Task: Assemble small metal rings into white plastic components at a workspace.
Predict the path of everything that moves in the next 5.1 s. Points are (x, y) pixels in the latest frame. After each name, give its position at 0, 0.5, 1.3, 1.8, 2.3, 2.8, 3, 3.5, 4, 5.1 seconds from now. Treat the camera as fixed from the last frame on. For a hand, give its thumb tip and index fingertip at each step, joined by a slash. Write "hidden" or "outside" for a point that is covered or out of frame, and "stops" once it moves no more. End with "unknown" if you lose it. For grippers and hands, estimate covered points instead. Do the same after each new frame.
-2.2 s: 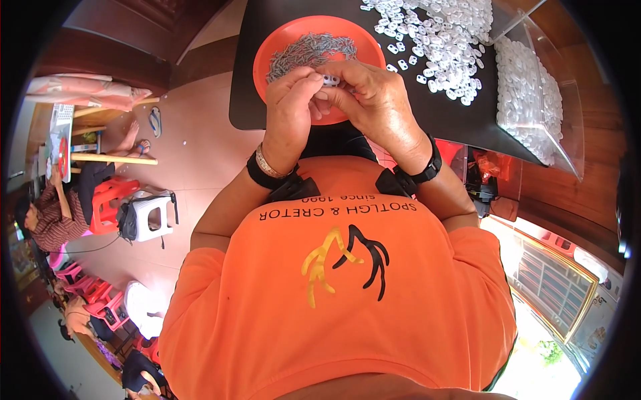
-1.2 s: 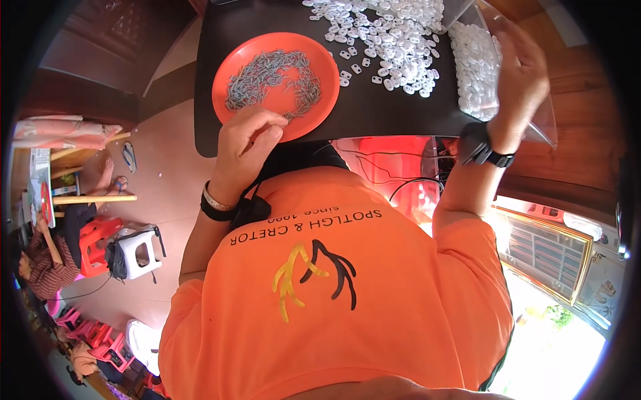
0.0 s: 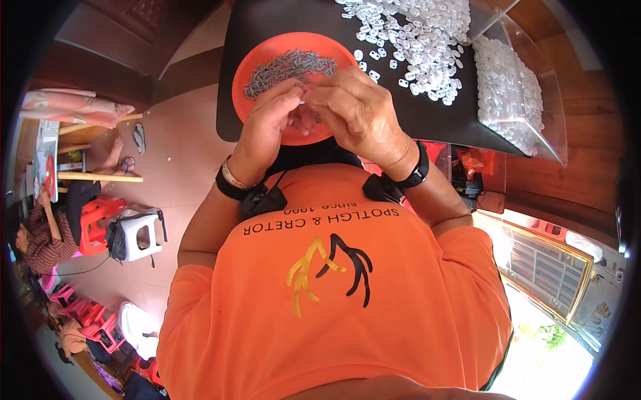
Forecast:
small white plastic piece: (302, 100) (281, 100) (250, 102) (254, 104) (273, 92) (293, 84) (296, 86) (299, 91) (299, 93) (281, 98)
small metal pin: hidden hidden hidden hidden hidden (299, 83) (303, 83) (302, 87) (300, 90) (285, 93)
left hand: (294, 90)/(312, 101) (292, 100)/(300, 105) (244, 100)/(251, 111) (249, 104)/(256, 113) (270, 94)/(276, 102) (289, 85)/(296, 96) (294, 87)/(299, 99) (299, 93)/(301, 105) (303, 97)/(302, 111) (280, 99)/(282, 113)
right hand: (322, 105)/(314, 98) (306, 115)/(305, 101) (313, 96)/(316, 94) (296, 102)/(296, 100) (304, 80)/(297, 75) (304, 82)/(301, 83) (310, 76)/(307, 81) (307, 78)/(305, 87) (305, 84)/(308, 92) (374, 40)/(373, 33)

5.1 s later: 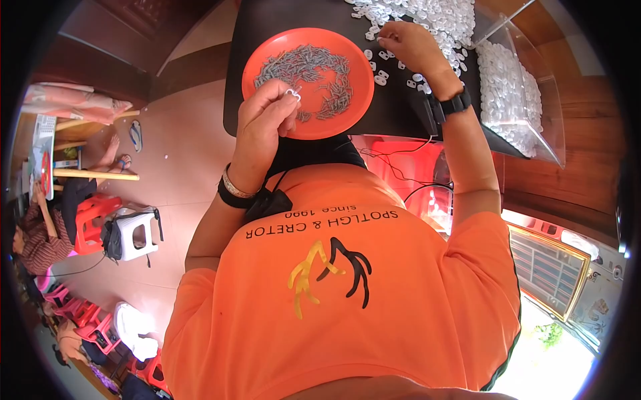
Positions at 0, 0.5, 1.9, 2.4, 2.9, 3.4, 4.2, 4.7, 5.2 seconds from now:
small white plastic piece: (293, 95) (303, 87) (299, 96) (302, 95) (305, 94) (309, 93) hidden hidden hidden
left hand: (293, 96)/(294, 110) (297, 87)/(308, 98) (295, 95)/(293, 112) (298, 95)/(299, 112) (300, 86)/(309, 99) (296, 85)/(310, 95) (301, 101)/(308, 105) (294, 150)/(303, 130) (291, 147)/(298, 132)
right hand: (381, 40)/(380, 34) (321, 95)/(307, 85) (318, 82)/(309, 76) (314, 88)/(307, 79) (311, 104)/(306, 82) (308, 102)/(308, 84) (391, 69)/(391, 53) (433, 26)/(434, 13) (364, 13)/(339, 4)

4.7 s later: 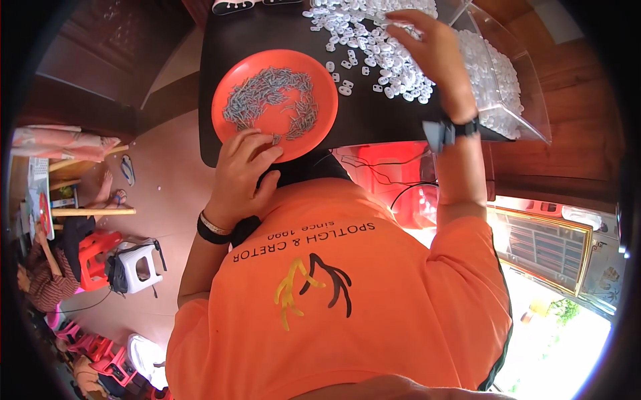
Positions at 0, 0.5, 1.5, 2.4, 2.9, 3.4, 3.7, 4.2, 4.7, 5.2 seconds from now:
small white plastic piece: hidden hidden hidden hidden hidden (281, 116) (273, 120) (271, 129) (249, 127) (254, 126)
left hand: (271, 172)/(276, 152) (268, 170)/(272, 155) (266, 162)/(268, 150) (274, 149)/(276, 139) (268, 139)/(269, 133) (276, 119)/(282, 124) (268, 120)/(274, 129) (270, 132)/(271, 139) (245, 130)/(251, 137) (251, 128)/(258, 134)
right hand: (389, 26)/(388, 12) (325, 25)/(300, 20) (326, 50)/(312, 36) (352, 82)/(346, 73) (349, 71)/(350, 66) (285, 116)/(286, 121) (285, 120)/(283, 122) (289, 116)/(289, 111) (293, 94)/(289, 90) (291, 77)/(286, 71)

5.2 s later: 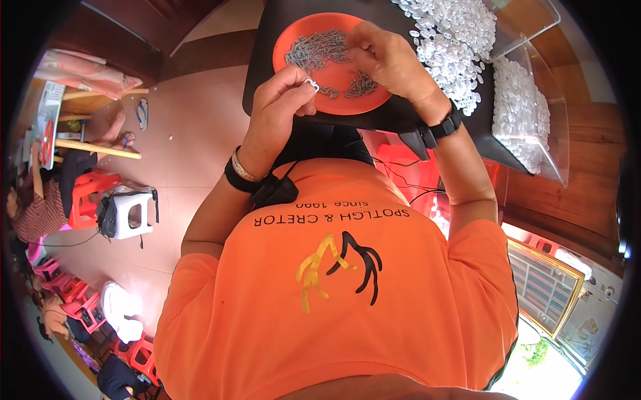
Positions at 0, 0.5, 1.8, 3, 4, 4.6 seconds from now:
small white plastic piece: (312, 85) (337, 85) hidden (344, 85) (330, 83) (331, 86)
oval white plastic cover: hidden hidden hidden (380, 58) (339, 71) (337, 74)
small metal pin: hidden (357, 63) hidden (348, 79) (334, 79) (333, 81)
left hand: (310, 85)/(314, 95) (335, 84)/(334, 95) (336, 94)/(327, 106) (341, 85)/(341, 95) (329, 83)/(329, 94) (328, 86)/(326, 99)
right hand: (356, 52)/(352, 45) (363, 64)/(358, 74) (341, 87)/(343, 95) (390, 58)/(382, 52) (353, 69)/(342, 63) (349, 77)/(342, 67)

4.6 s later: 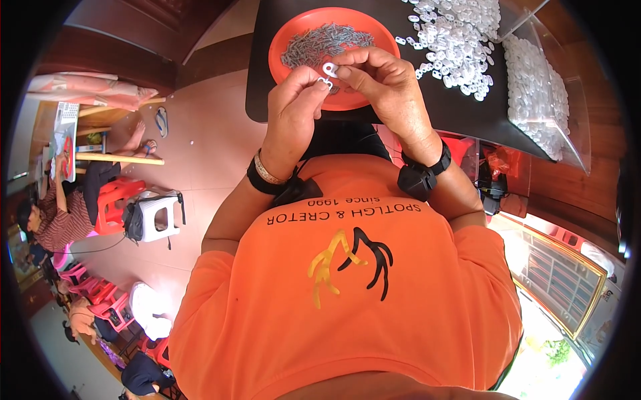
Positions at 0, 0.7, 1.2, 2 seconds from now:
oval white plastic cover: (330, 70) (329, 77) (332, 78) (336, 88)
right hand: (343, 71)/(335, 62) (340, 78)/(334, 73) (337, 92)/(333, 76) (332, 97)/(334, 88)

